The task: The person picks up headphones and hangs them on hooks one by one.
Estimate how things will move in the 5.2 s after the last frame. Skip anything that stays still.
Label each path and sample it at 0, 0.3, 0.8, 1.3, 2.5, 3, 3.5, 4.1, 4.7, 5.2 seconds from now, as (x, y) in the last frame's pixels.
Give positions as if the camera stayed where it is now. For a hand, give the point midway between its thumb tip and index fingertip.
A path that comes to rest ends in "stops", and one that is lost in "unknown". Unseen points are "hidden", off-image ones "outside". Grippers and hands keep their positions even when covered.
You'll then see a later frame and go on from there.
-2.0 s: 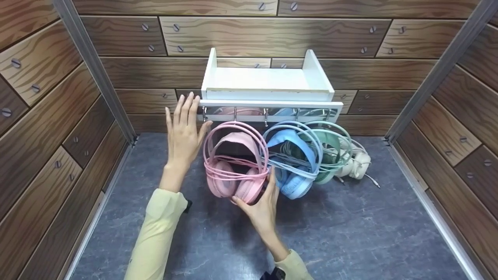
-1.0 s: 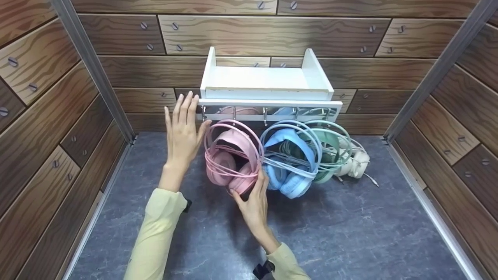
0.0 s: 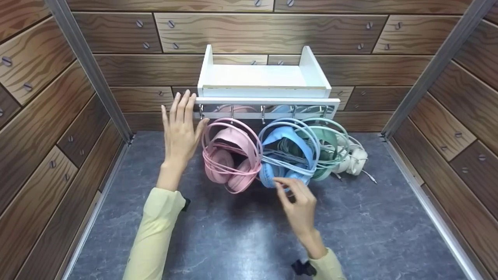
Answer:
white headphones with microphone: (350, 158) (350, 158) (350, 158) (350, 158) (349, 154) (350, 153) (353, 155) (355, 156) (355, 162) (354, 169)
right hand: (283, 184) (316, 182) (356, 176) (364, 165) (357, 162) (356, 166) (356, 172) (354, 175) (358, 180) (360, 187)

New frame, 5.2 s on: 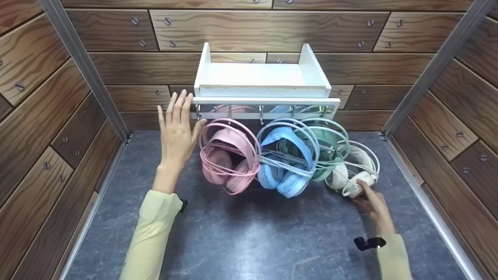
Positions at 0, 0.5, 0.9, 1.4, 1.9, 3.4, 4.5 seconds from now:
white headphones with microphone: (354, 170) (353, 176) (353, 184) (351, 189) (347, 198) (344, 202) (378, 197)
right hand: (360, 187) (362, 195) (363, 201) (362, 207) (362, 216) (363, 219) (389, 223)

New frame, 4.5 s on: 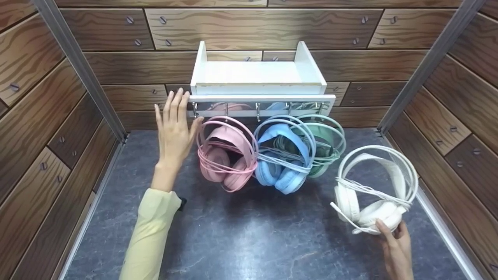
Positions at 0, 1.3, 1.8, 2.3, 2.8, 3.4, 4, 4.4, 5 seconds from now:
white headphones with microphone: (374, 192) (352, 192) (329, 191) (303, 191) (271, 194) (243, 188) (225, 176) (219, 169) (214, 163)
right hand: (385, 217) (372, 218) (353, 215) (330, 213) (300, 213) (274, 208) (256, 197) (248, 189) (240, 182)

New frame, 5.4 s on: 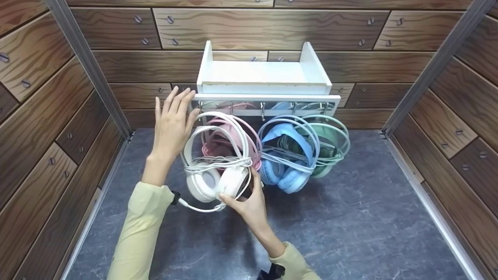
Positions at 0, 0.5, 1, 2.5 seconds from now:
white headphones with microphone: (218, 162) (213, 164) (210, 164) (200, 164)

